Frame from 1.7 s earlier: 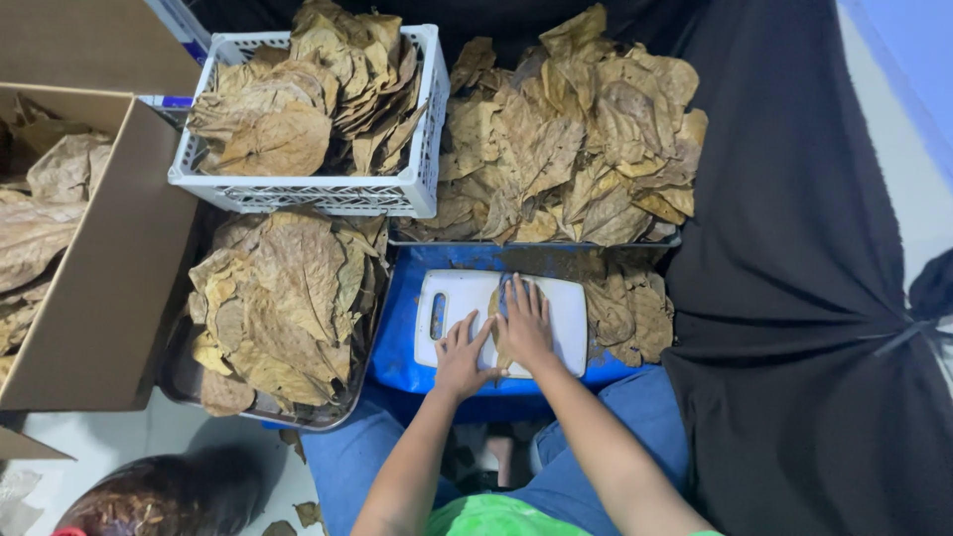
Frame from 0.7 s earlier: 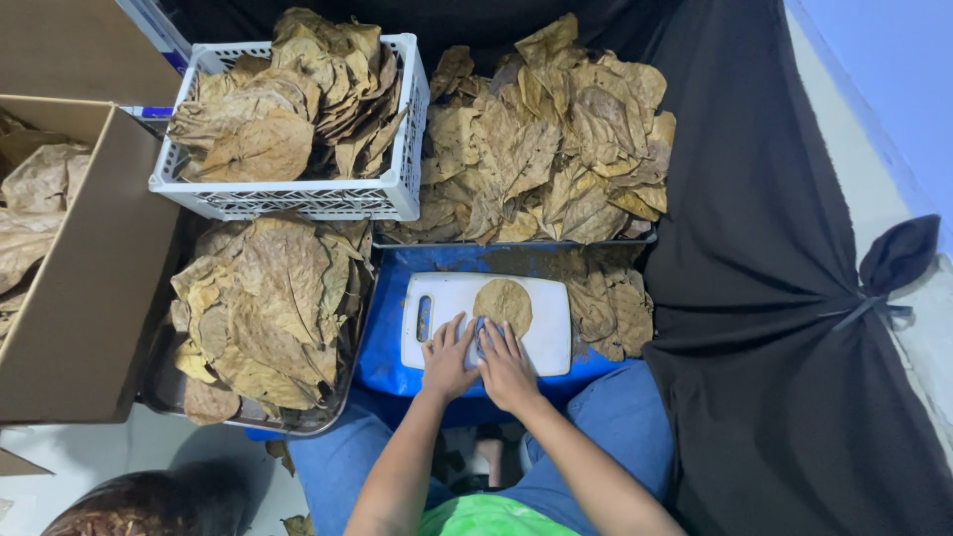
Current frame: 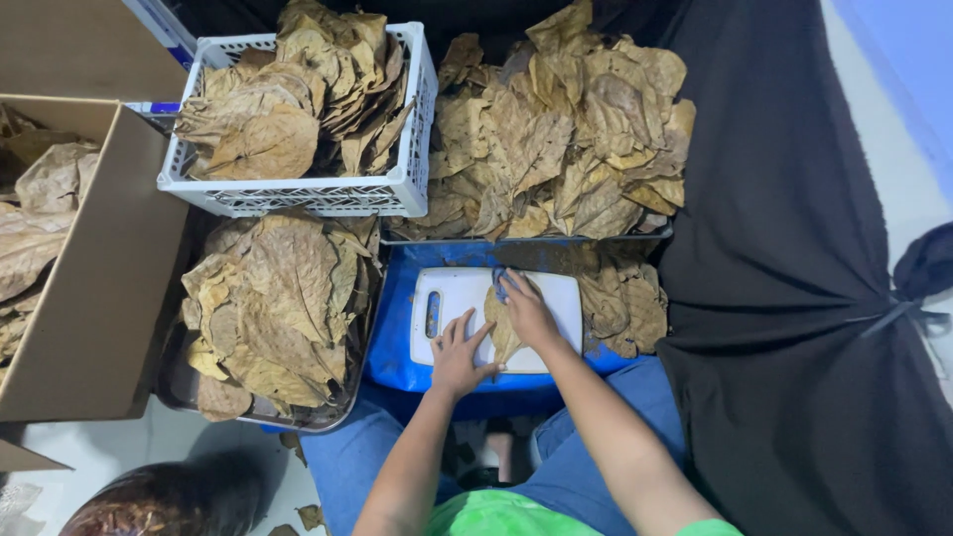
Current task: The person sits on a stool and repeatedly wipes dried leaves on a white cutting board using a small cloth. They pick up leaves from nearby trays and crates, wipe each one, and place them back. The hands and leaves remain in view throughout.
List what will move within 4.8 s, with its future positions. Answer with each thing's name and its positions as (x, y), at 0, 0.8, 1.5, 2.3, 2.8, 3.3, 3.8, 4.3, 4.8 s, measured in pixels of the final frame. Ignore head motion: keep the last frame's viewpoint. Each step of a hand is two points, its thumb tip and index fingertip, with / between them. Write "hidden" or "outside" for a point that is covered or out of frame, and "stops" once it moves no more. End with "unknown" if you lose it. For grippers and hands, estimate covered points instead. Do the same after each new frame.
small blue-grey cloth: (506, 284) (515, 315) (537, 278) (520, 305) (529, 280) (502, 337) (532, 293) (528, 301) (501, 326)
right hand: (508, 300)/(499, 279) (500, 348)/(510, 314) (540, 301)/(539, 271) (501, 337)/(515, 304) (531, 306)/(525, 279) (494, 368)/(499, 340) (519, 318)/(529, 287) (536, 323)/(521, 305) (496, 356)/(497, 325)

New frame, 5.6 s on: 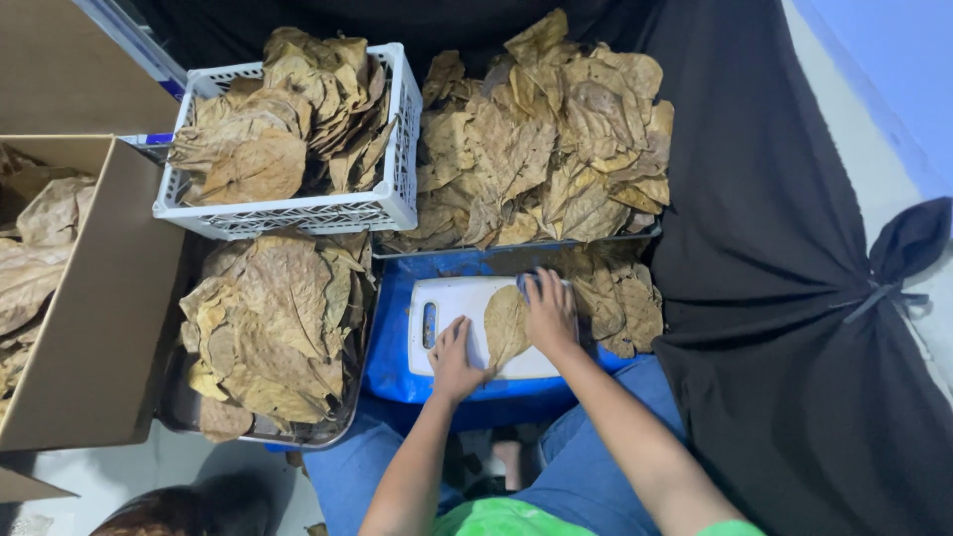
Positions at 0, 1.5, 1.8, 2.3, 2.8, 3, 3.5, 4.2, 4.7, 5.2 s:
small blue-grey cloth: (530, 286) (560, 323) (495, 353) (511, 314) (522, 303) (508, 339) (507, 324) (533, 296) (492, 345) (511, 297)
left hand: (498, 370)/(470, 320) (497, 360)/(497, 340) (490, 361)/(488, 323) stops
right hand: (531, 310)/(528, 279) (568, 346)/(563, 320) (491, 384)/(496, 353) (499, 344)/(509, 310) (531, 323)/(519, 298) (520, 355)/(500, 339) (497, 356)/(508, 321) (539, 313)/(533, 291) (492, 380)/(495, 344) (502, 321)/(507, 292)

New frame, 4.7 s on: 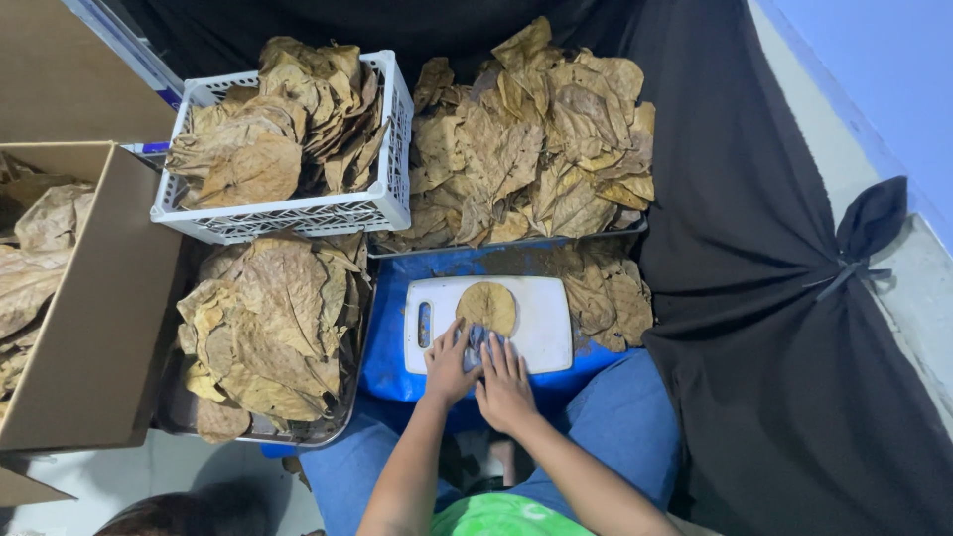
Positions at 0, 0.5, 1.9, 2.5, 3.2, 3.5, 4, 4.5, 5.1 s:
small blue-grey cloth: (478, 347) (496, 300) (483, 294) (476, 350) (471, 303) (472, 304) (479, 350) (470, 314) (479, 326)
right hand: (479, 382)/(482, 346) (488, 323)/(492, 295) (473, 321)/(478, 291) (483, 370)/(479, 352) (471, 334)/(467, 301) (487, 323)/(471, 297) (477, 376)/(478, 349) (471, 340)/(468, 314) (491, 345)/(470, 327)

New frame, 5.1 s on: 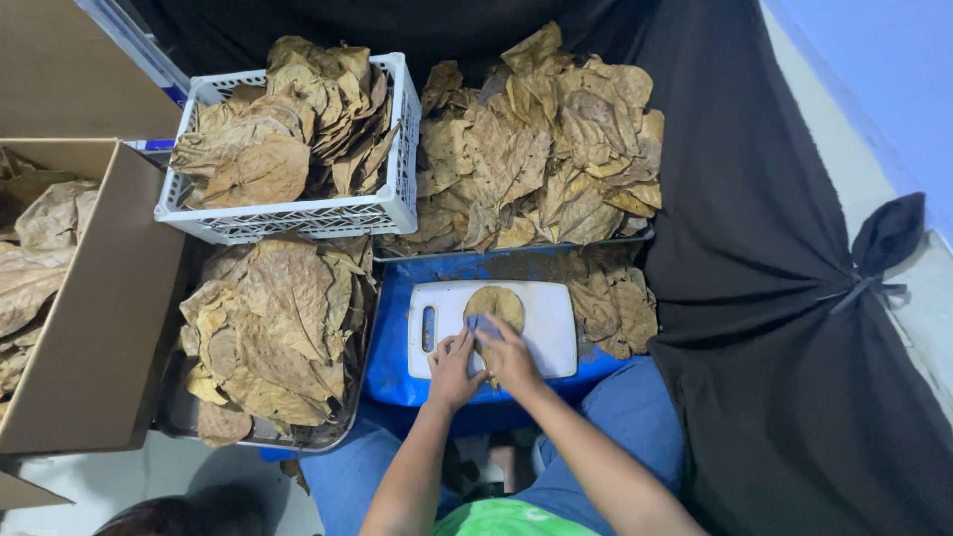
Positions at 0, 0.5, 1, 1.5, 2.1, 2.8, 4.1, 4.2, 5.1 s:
small blue-grey cloth: (482, 328) (481, 347) (471, 302) (483, 332) (489, 319) (498, 305) (487, 297) (491, 303) (509, 307)
right hand: (495, 347)/(474, 328) (483, 378)/(474, 349) (482, 339)/(466, 307) (502, 352)/(482, 327) (480, 344)/(485, 311) (511, 323)/(495, 304) (496, 316)/(486, 292) (499, 323)/(488, 300) (493, 332)/(506, 300)

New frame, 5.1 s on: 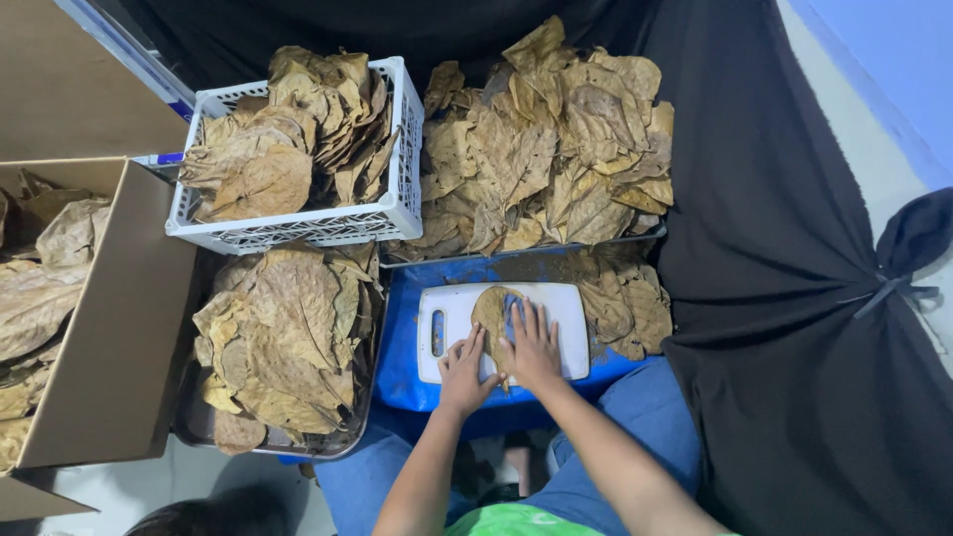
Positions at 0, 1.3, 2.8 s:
small blue-grey cloth: (515, 314) (513, 328) (557, 301)
left hand: (504, 375)/(483, 331) (506, 371)/(487, 330) (474, 355)/(469, 321)
right hand: (501, 339)/(513, 305) (503, 355)/(512, 322) (499, 397)/(493, 371)

